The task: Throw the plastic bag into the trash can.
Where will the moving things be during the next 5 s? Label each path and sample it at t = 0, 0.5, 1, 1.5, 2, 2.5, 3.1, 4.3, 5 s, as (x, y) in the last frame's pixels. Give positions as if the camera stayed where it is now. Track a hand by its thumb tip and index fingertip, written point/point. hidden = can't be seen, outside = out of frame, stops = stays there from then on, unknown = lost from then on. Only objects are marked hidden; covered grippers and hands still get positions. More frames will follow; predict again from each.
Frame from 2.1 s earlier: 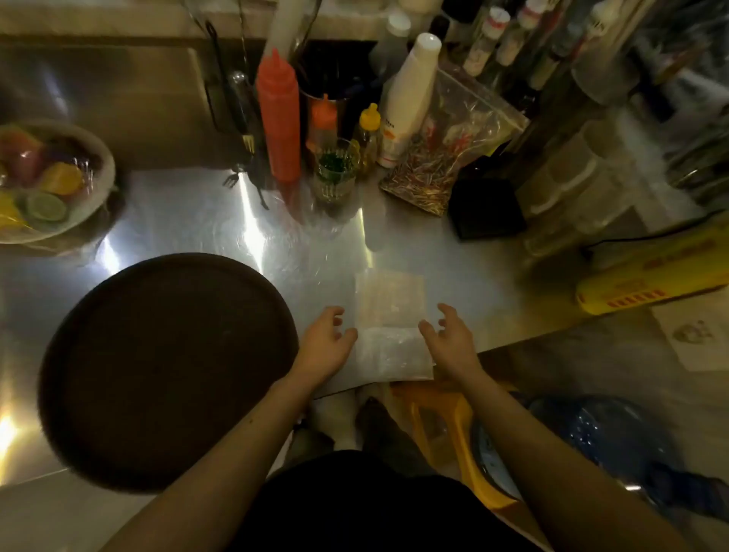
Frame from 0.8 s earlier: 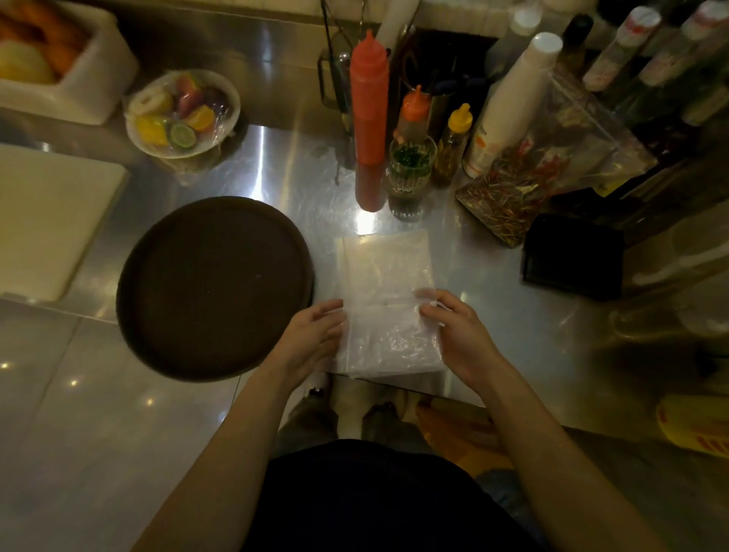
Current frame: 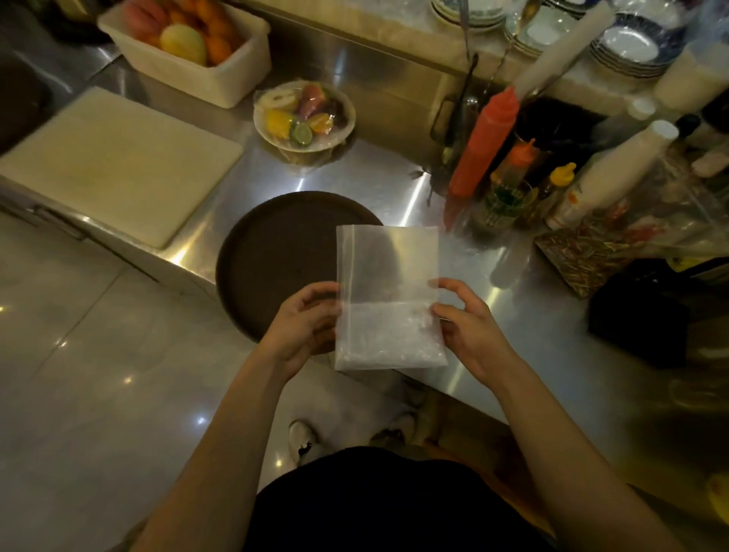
clear plastic bag: (388, 298) (319, 320) (276, 319) (138, 346) outside outside outside outside outside
left hand: (341, 307)/(343, 290) (253, 300)/(267, 303) (248, 313)/(248, 289) (113, 369)/(118, 343) outside outside outside outside outside
right hand: (430, 303)/(425, 284) (364, 288)/(353, 287) (318, 260)/(309, 243) (172, 304)/(162, 291) outside outside outside outside outside

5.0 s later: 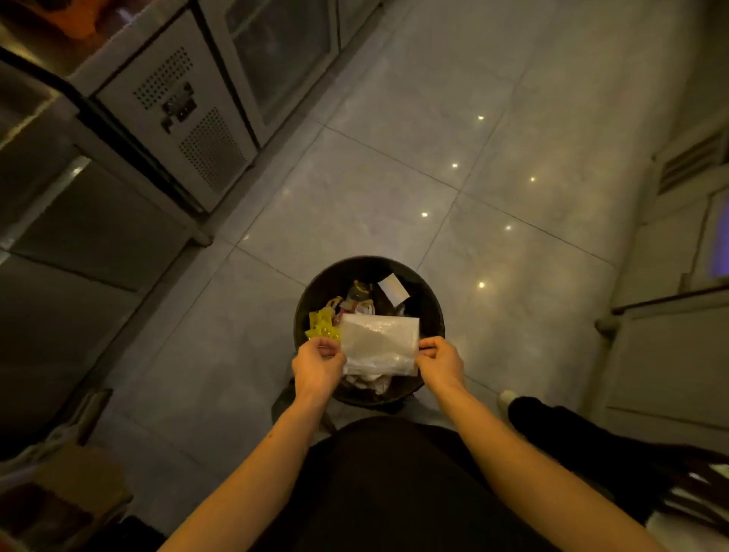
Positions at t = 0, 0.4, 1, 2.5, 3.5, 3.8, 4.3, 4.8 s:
clear plastic bag: (379, 345) (362, 336) (360, 364) (364, 344) (367, 325) (367, 323) (362, 325) (349, 327)
left hand: (341, 353)/(338, 345) (302, 320)/(307, 306) (287, 366)/(298, 352) (317, 288)/(334, 291) (338, 259)/(352, 258) (347, 255)/(355, 258) (356, 257)/(364, 264) (360, 263)/(368, 271)
right hand: (416, 354)/(414, 345) (372, 356)/(376, 347) (338, 436)/(346, 435) (310, 375)/(333, 373) (321, 341)/(340, 342) (332, 333)/(345, 334) (346, 336)/(346, 330) (348, 340)/(352, 337)

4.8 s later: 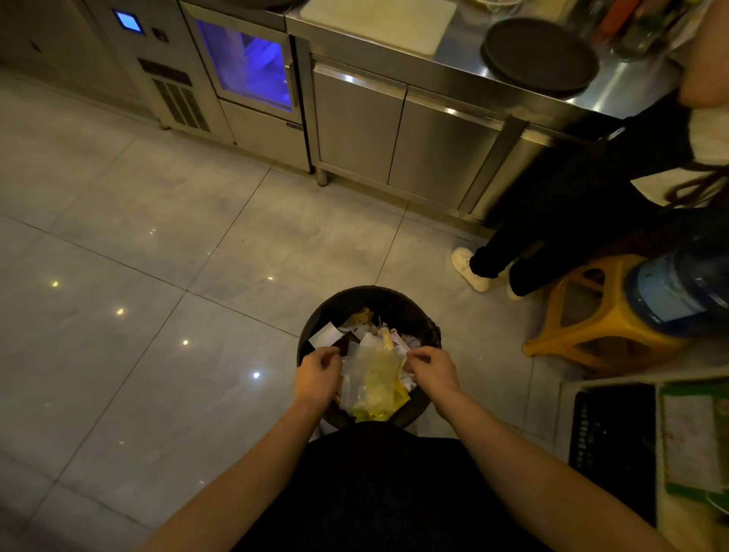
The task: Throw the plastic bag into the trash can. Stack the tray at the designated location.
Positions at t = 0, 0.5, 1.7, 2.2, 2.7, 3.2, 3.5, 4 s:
left hand: (334, 355)/(338, 348) (339, 321)/(343, 320) (147, 163)/(157, 148) (276, 65)/(288, 58) outside/(373, 1) (448, 9)/(447, 17) (482, 10)/(474, 20) (496, 32)/(484, 43)
right hand: (410, 356)/(404, 354) (414, 331)/(413, 324) (242, 169)/(265, 142) (335, 92)/(361, 82) (402, 60)/(423, 62) (484, 61)/(494, 76) (530, 67)/(535, 82) (550, 85)/(555, 100)

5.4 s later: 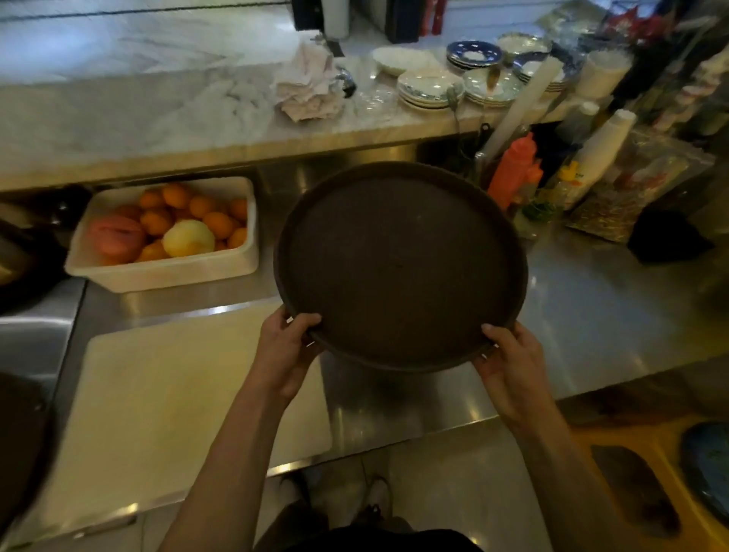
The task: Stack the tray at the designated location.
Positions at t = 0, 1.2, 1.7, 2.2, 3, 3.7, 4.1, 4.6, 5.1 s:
round dark brown tray: (400, 266) outside outside outside outside outside outside outside outside
left hand: (313, 319)/(317, 303) outside outside outside outside outside outside outside outside
right hand: (481, 326)/(476, 306) outside (13, 504)/outside outside (13, 448)/(33, 422) (9, 442)/(30, 419) (21, 433)/(37, 413) (10, 437)/(14, 424) outside

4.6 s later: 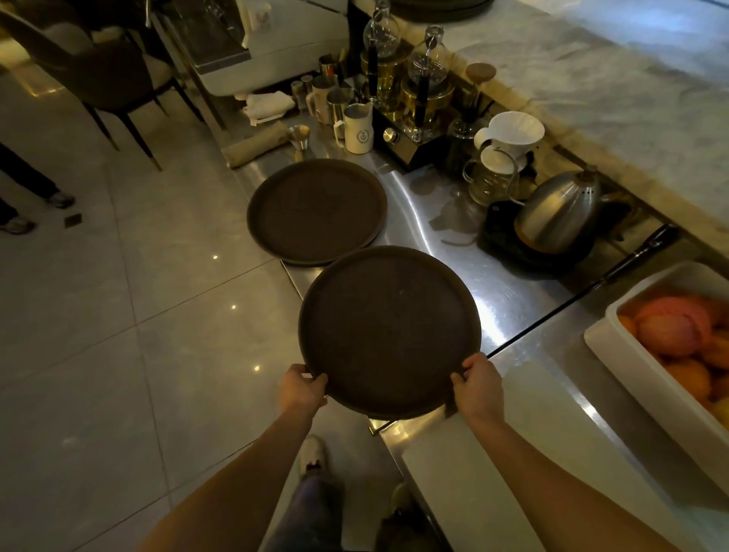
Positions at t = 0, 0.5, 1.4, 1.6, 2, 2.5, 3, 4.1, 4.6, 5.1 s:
round dark brown tray: (317, 212) (317, 212) (309, 202) (308, 199) (296, 193) (309, 215) (355, 282) (372, 322) (377, 326) (380, 318)
left hand: (321, 375)/(307, 369) (273, 267)/(273, 272) (260, 195)/(252, 192) (259, 181)/(258, 184) (251, 173)/(255, 179) (268, 180)/(271, 187) (318, 227)/(318, 235) (330, 269)/(338, 262) (338, 270)/(337, 275) (341, 256)/(346, 264)
right hand: (454, 371)/(462, 364) (368, 290)/(379, 281) (326, 247)/(346, 252) (327, 242)/(337, 249) (316, 238)/(320, 236) (313, 281)/(312, 279) (348, 363)/(360, 372) (364, 407)/(374, 416) (372, 402)/(380, 413) (389, 391)/(399, 397)

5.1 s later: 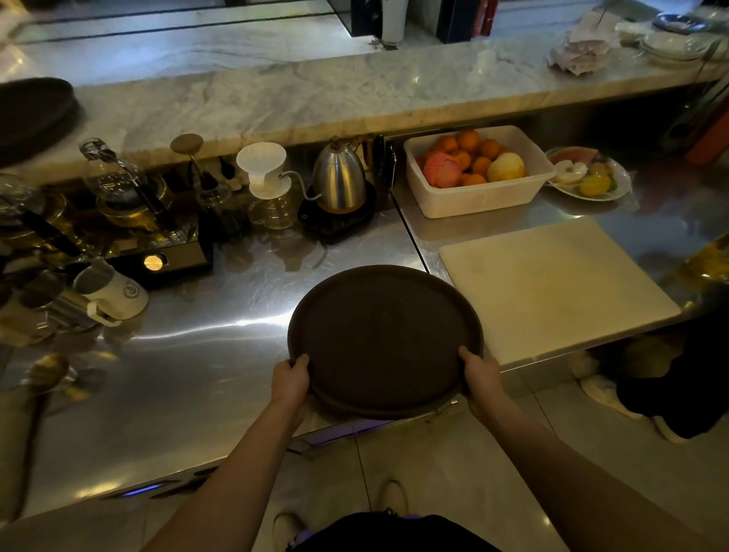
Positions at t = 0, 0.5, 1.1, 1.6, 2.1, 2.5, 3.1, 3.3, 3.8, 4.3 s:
round dark brown tray: (385, 340) (349, 316) (85, 280) outside outside outside outside outside outside outside
left hand: (305, 357)/(309, 359) (245, 352)/(249, 345) outside outside outside outside outside outside outside outside
right hand: (460, 348)/(459, 347) (441, 314)/(437, 304) (237, 252)/(223, 240) (38, 214)/(24, 204) (36, 146)/(30, 135) outside (10, 57)/(22, 60) (27, 73)/(46, 79) (45, 91)/(50, 97) (43, 98)/(60, 98)

